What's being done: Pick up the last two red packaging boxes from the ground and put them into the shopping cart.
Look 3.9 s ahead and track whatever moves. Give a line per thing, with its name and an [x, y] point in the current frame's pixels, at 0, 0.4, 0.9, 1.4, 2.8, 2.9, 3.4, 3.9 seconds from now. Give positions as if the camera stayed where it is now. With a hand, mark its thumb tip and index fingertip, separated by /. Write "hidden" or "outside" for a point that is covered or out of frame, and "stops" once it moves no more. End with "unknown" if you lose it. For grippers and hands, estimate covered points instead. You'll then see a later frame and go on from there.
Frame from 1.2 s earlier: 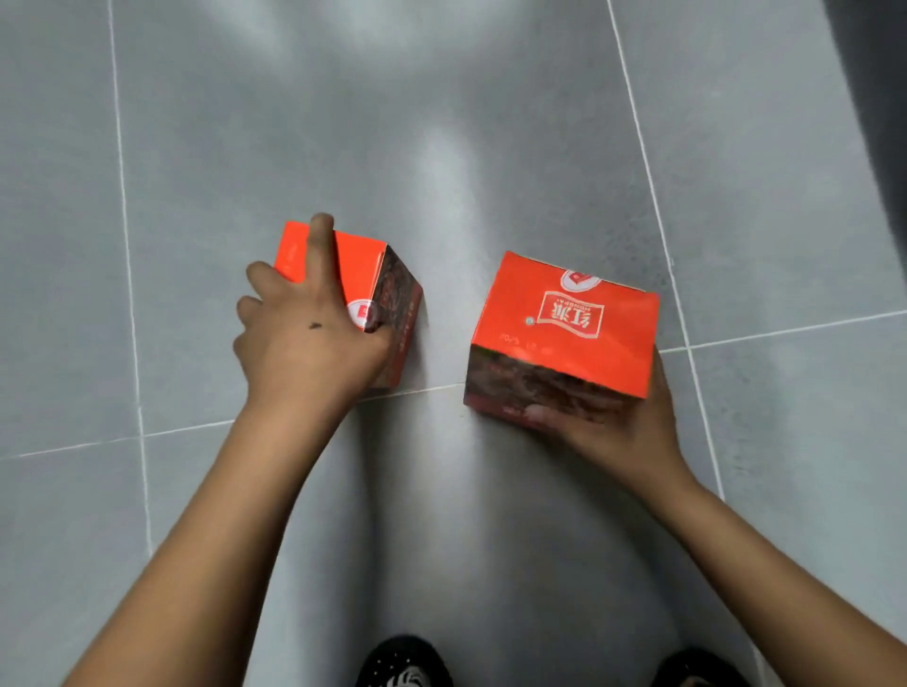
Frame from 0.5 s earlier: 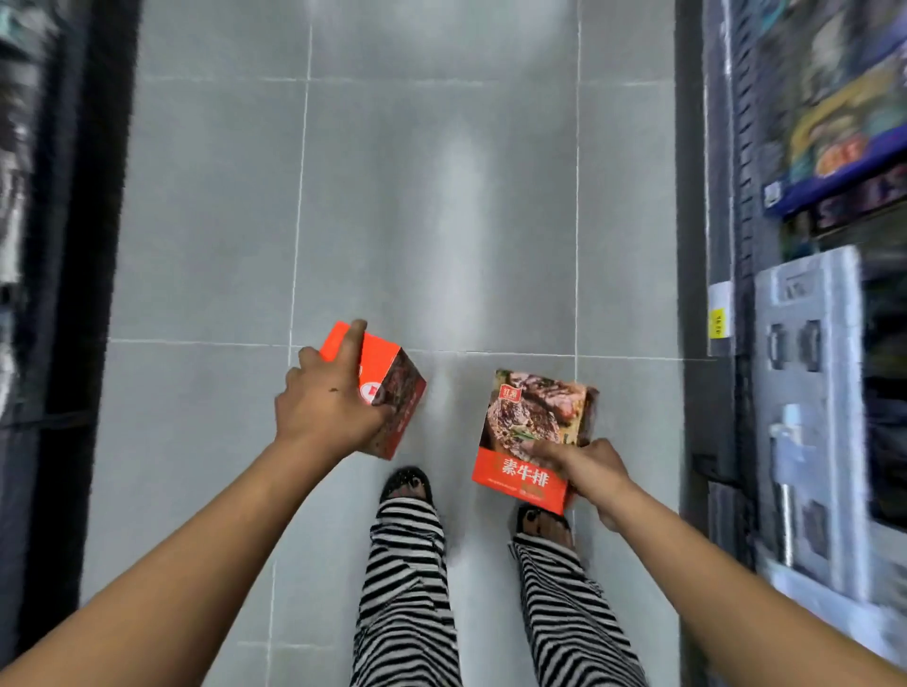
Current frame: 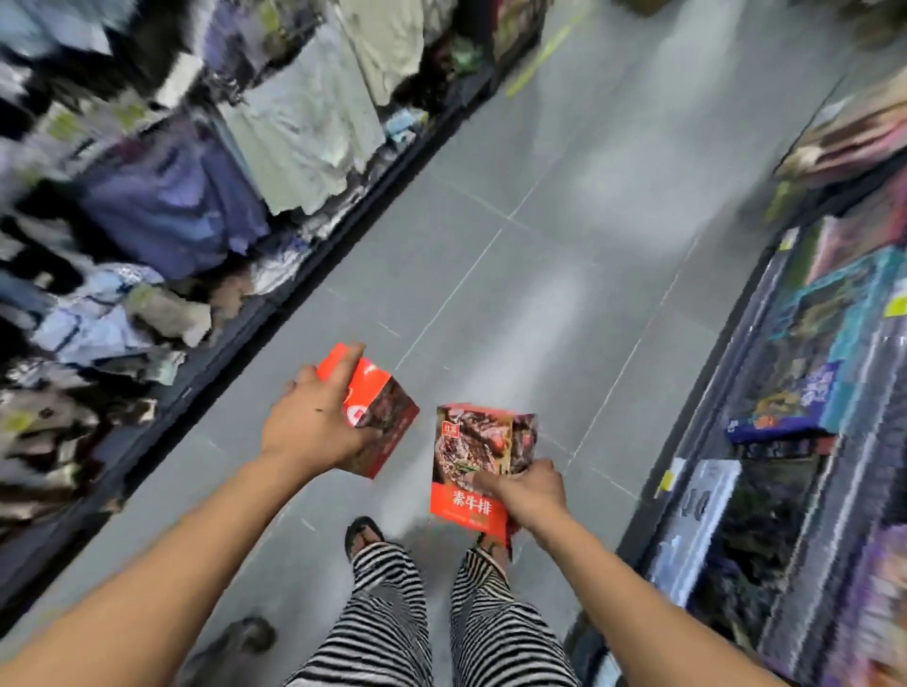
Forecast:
red snack box: [368, 408] outside outside outside outside outside outside outside
red snack box: [482, 467] [252, 514] outside outside outside outside outside outside
left hand: [379, 431]/[360, 344] [11, 649]/outside outside unknown
right hand: [466, 475]/[504, 469] [206, 558]/[292, 497] outside outside outside outside outside outside

